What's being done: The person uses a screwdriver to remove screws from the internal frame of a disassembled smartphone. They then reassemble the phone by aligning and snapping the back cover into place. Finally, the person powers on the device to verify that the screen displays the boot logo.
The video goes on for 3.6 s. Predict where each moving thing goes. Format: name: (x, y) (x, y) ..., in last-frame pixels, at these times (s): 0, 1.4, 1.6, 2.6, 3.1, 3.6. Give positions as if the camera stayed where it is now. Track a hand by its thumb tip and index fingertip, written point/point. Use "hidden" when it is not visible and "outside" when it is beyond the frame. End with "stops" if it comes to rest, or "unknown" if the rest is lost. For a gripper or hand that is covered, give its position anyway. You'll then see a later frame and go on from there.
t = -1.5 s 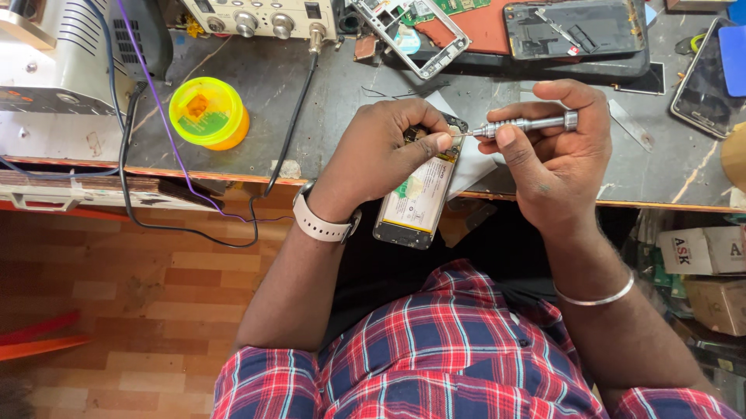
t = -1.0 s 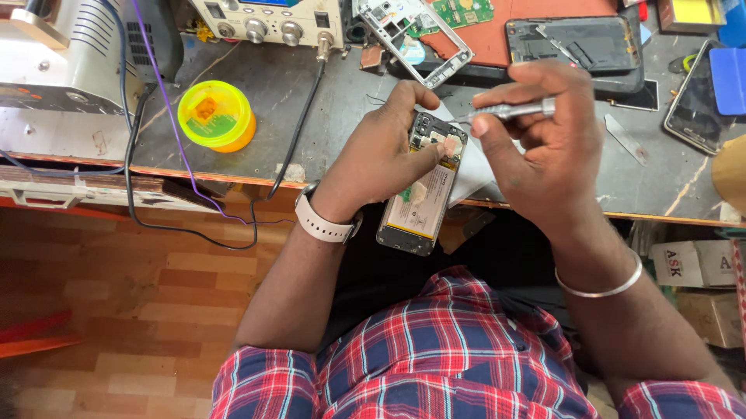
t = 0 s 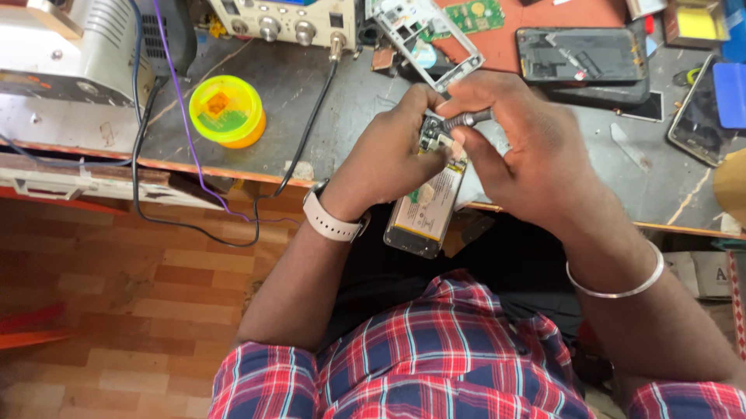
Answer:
opened smartphone with exposed battery: (428, 189) (425, 189) (429, 182) (421, 119) (413, 122) (401, 126)
silver precision screwdriver: (464, 120) (499, 100) (570, 76) (513, 134) stops
left hand: (450, 151)/(437, 108) (451, 152)/(438, 107) (450, 147)/(436, 97) (425, 134)/(417, 79) (411, 131)/(398, 72) (401, 128)/(390, 71)
right hand: (452, 129)/(462, 99) (473, 110)/(527, 48) (523, 105)/(588, 40) (469, 171)/(467, 142) (546, 354)/(571, 331) (491, 380)/(519, 338)

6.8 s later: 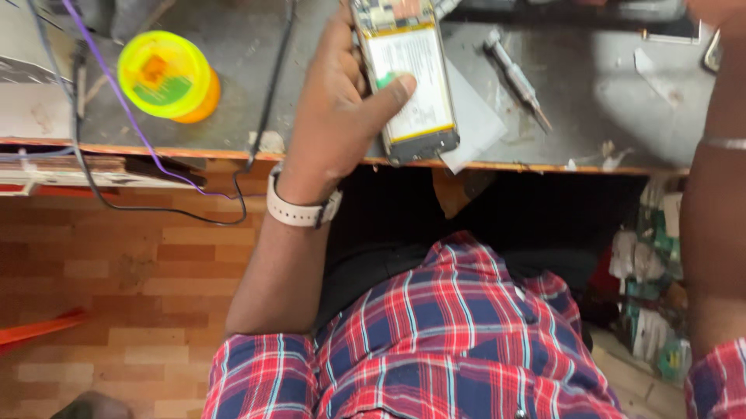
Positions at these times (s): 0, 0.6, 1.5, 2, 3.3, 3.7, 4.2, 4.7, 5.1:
opened smartphone with exposed battery: (408, 72) (432, 77) (432, 79) (430, 80) (430, 79) (430, 79) (433, 86) (428, 90) (426, 90)
small thin metal bracket: hidden (420, 43) (548, 9) (476, 21) hidden (463, 32) (424, 50) (424, 54) (433, 52)
left hand: (412, 79)/outside (423, 99)/(407, 7) (422, 102)/(409, 21) (423, 101)/(408, 22) (419, 99)/(410, 12) (421, 101)/(413, 19) (427, 108)/(420, 22) (404, 59)/(415, 38) (401, 59)/(414, 39)
right hand: (573, 20)/(583, 11) (444, 41)/(441, 21) (584, 0)/outside (485, 41)/(489, 22) (546, 6)/(525, 19) (504, 47)/(485, 38) (453, 54)/(449, 39) (438, 67)/(438, 37) (457, 55)/(473, 42)

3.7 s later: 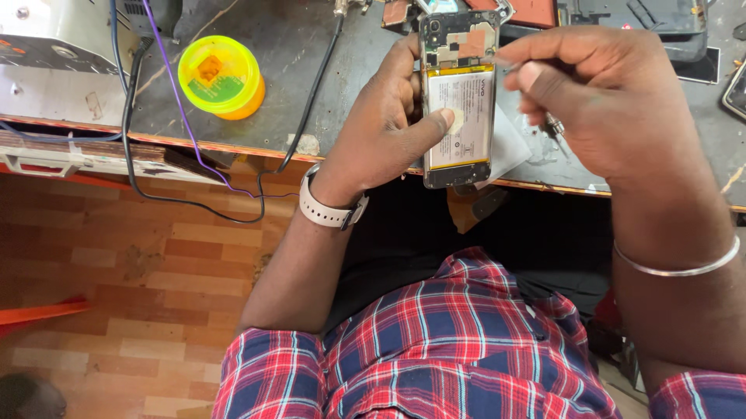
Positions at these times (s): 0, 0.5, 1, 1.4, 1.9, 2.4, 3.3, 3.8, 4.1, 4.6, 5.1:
opened smartphone with exposed battery: (458, 99) (461, 105) (456, 109) (455, 108) (456, 111) (453, 113) (435, 114) (433, 118) (433, 119) (439, 119) (447, 132)
silver precision screwdriver: (552, 123) hidden hidden hidden hidden hidden (644, 58) (669, 38) (686, 25) (715, 1) (535, 114)
small thin metal bracket: (494, 58) (455, 71) (456, 75) (465, 73) (465, 77) (463, 81) (449, 78) (446, 81) (447, 82) (453, 81) (469, 100)
left hand: (449, 118)/(447, 43) (454, 125)/(454, 46) (437, 78)/(448, 60) (435, 78)/(447, 61) (436, 82)/(449, 64) (439, 82)/(450, 68) (423, 74)/(438, 65) (422, 75)/(434, 61) (421, 75)/(432, 57) (431, 73)/(439, 42) (448, 88)/(452, 59)
right hand: (532, 75)/(515, 64) (483, 77)/(480, 63) (469, 88)/(471, 61) (486, 78)/(503, 68) (487, 82)/(502, 74) (492, 73)/(487, 62) (631, 74)/(683, 16) outside outside/(670, 5) (663, 36)/outside (513, 123)/(565, 115)

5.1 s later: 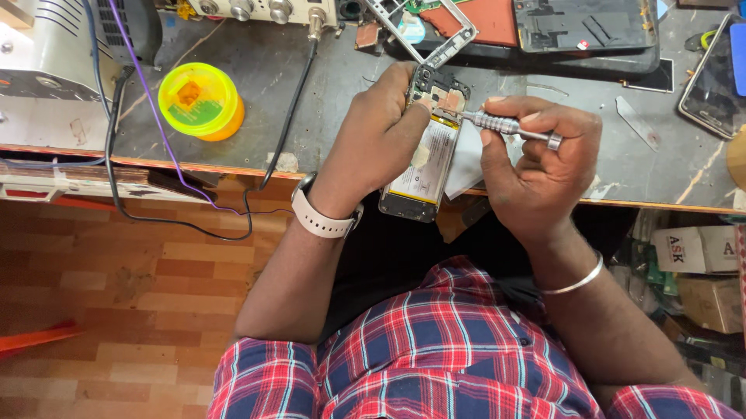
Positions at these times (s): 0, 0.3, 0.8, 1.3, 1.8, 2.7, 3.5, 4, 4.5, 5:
silver precision screwdriver: (504, 126) (495, 129) (494, 130) (496, 129) (485, 111) (486, 93) (513, 97) (638, 27) (643, 43) (496, 95)
left hand: (422, 103)/(426, 75) (421, 103)/(427, 75) (420, 105)/(426, 79) (420, 105)/(426, 79) (421, 106)/(424, 79) (423, 103)/(424, 75) (424, 107)/(423, 81) (419, 102)/(419, 79) (426, 123)/(425, 67) (436, 126)/(428, 47)
right hand: (486, 134)/(532, 125) (480, 138)/(523, 125) (476, 138)/(519, 124) (478, 139)/(521, 126) (462, 118)/(499, 88) (481, 112)/(494, 49) (494, 105)/(529, 63) (613, 39)/(654, 9) (613, 48)/(659, 25) (496, 90)/(513, 72)

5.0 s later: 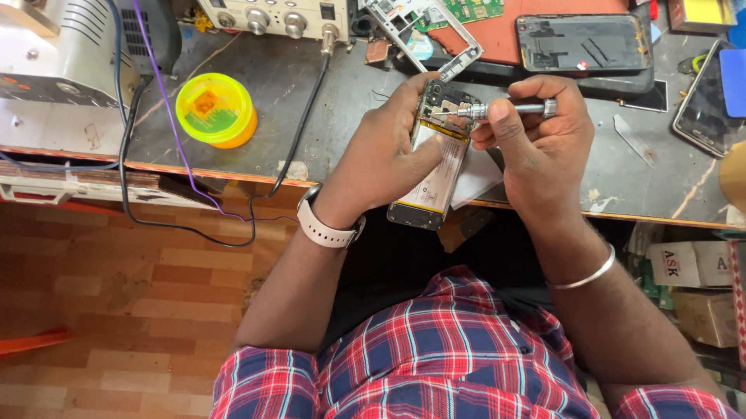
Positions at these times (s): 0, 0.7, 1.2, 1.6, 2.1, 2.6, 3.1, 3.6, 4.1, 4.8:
opened smartphone with exposed battery: (435, 156) (436, 155) (436, 155) (436, 155) (436, 155) (435, 156) (435, 155) (434, 154) (426, 154) (420, 152)
silver precision screwdriver: (499, 111) (494, 112) (496, 110) (497, 110) (493, 110) (500, 107) (474, 100) (475, 98) (542, 75) (591, 110)
small thin metal bracket: (444, 123) (445, 123) (444, 123) (444, 123) (444, 122) (444, 123) (441, 122) (437, 121) (434, 121) (428, 119)
left hand: (440, 139)/(434, 64) (439, 142)/(434, 76) (441, 141)/(435, 73) (441, 142)/(436, 76) (441, 142)/(434, 75) (439, 139)/(435, 73) (440, 137)/(437, 74) (441, 137)/(432, 69) (432, 138)/(424, 70) (422, 135)/(418, 72)
right hand: (498, 106)/(515, 89) (495, 108)/(510, 94) (499, 104)/(511, 90) (503, 104)/(511, 90) (499, 105)/(508, 92) (478, 110)/(508, 94) (452, 122)/(474, 78) (457, 119)/(477, 69) (516, 84)/(561, 53) (585, 116)/(630, 87)

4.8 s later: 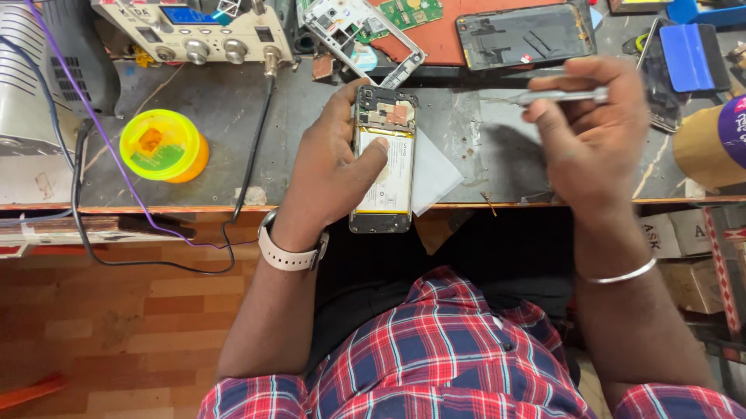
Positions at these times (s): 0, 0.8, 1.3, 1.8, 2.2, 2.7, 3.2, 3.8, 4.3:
opened smartphone with exposed battery: (384, 159) (378, 158) (385, 157) (416, 152) (422, 154) (420, 155) (408, 151) (395, 153) (394, 153)
silver precision screwdriver: (550, 97) (504, 110) hidden hidden hidden hidden hidden (489, 116) (489, 116)
small thin metal bracket: (387, 126) (378, 123) (386, 127) (408, 116) (414, 121) (410, 123) (400, 116) (389, 116) (389, 116)
left hand: (383, 143)/(370, 81) (368, 146)/(358, 77) (377, 151)/(362, 77) (362, 138)/(379, 74) (378, 130)/(392, 74) (375, 136)/(387, 76) (373, 134)/(370, 74) (378, 145)/(360, 73) (379, 145)/(361, 71)
right hand: (542, 105)/(579, 73) (498, 135)/(525, 70) (427, 136)/(426, 112) (441, 105)/(422, 103) (445, 109)/(429, 100) (445, 108)/(427, 101) (429, 110)/(416, 104) (544, 48)/(554, 37) (545, 53)/(553, 36)

